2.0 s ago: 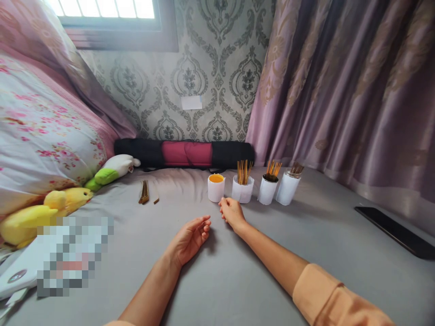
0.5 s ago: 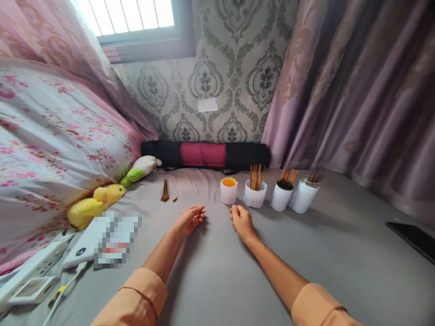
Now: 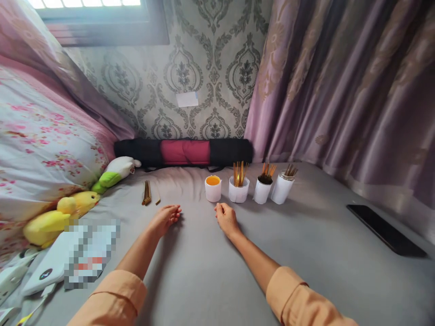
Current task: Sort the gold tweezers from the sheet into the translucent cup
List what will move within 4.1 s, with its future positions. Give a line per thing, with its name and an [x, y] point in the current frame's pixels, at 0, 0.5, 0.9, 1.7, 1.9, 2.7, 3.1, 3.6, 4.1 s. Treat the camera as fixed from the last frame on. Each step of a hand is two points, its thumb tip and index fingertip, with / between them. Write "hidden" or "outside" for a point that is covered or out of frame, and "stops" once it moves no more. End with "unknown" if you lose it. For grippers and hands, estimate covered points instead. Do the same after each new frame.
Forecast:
left hand: [181, 208]/[180, 207] [179, 205]/[177, 205] [178, 204]/[176, 204] [160, 210]/[161, 208] [151, 210]/[153, 208] [158, 199]/[157, 199] [158, 200]/[157, 200] [158, 201]/[158, 202] [157, 202]/[159, 204]

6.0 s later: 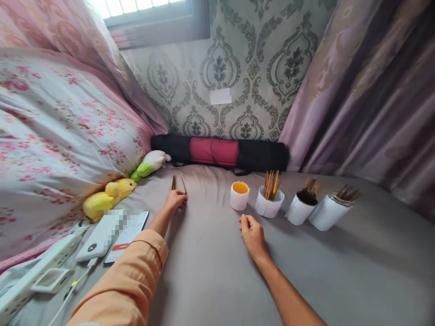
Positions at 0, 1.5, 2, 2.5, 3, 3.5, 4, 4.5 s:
gold tweezers: hidden [196, 198] [205, 202] [212, 204] [220, 202] [232, 204] [238, 212] [240, 220]

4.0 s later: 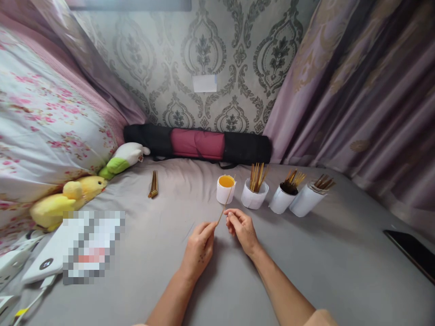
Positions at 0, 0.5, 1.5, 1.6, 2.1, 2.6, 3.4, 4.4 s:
gold tweezers: [225, 206] [226, 215] [230, 213] [230, 213] [231, 213] stops
left hand: [213, 234]/[221, 223] [212, 235]/[221, 224] [212, 235]/[220, 226] [212, 234]/[221, 226] [212, 231]/[217, 225] [215, 227]/[217, 225] [219, 233]/[224, 232] [220, 237]/[224, 233]

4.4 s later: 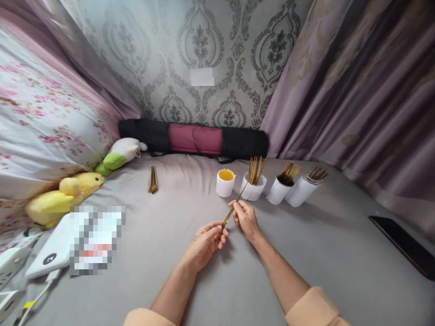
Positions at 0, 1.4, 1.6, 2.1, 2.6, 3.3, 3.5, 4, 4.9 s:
gold tweezers: [235, 204] [242, 209] [242, 209] [242, 211] [255, 201] [270, 188] [272, 185] [284, 167] [270, 169]
right hand: [235, 203]/[231, 206] [266, 189]/[259, 191] [265, 190]/[260, 193] [267, 189]/[261, 193] [281, 180]/[275, 184] [301, 166]/[295, 171] [304, 163]/[299, 168] [316, 148]/[309, 153] [287, 152]/[281, 155]

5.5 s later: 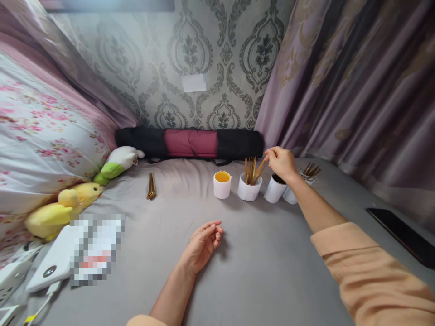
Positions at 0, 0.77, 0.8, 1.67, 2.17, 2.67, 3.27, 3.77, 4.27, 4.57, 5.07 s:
right hand: [270, 151]/[265, 154] [258, 156]/[254, 160] [257, 156]/[254, 160] [255, 157]/[251, 157] [257, 158]/[252, 157] [258, 158]/[253, 158] [249, 161]/[246, 164] [233, 177]/[232, 182] [224, 194]/[223, 199] [222, 198]/[220, 205] [220, 207]/[218, 215]

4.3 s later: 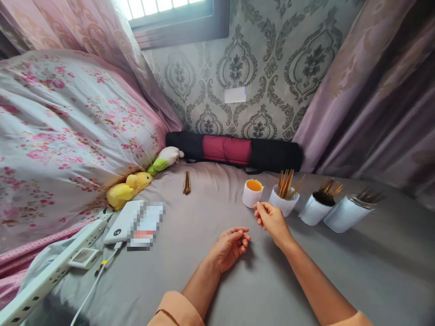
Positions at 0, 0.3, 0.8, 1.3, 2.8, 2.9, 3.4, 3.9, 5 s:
left hand: [244, 231]/[248, 230] [245, 231]/[248, 230] [243, 230]/[245, 229] [226, 216]/[226, 216] [183, 188]/[183, 189] [182, 186]/[182, 187] [184, 191]/[183, 189] [187, 192]/[186, 190] [187, 194]/[187, 191]
right hand: [257, 203]/[253, 208] [254, 207]/[250, 214] [249, 215]/[246, 223] [247, 217]/[245, 225] stops

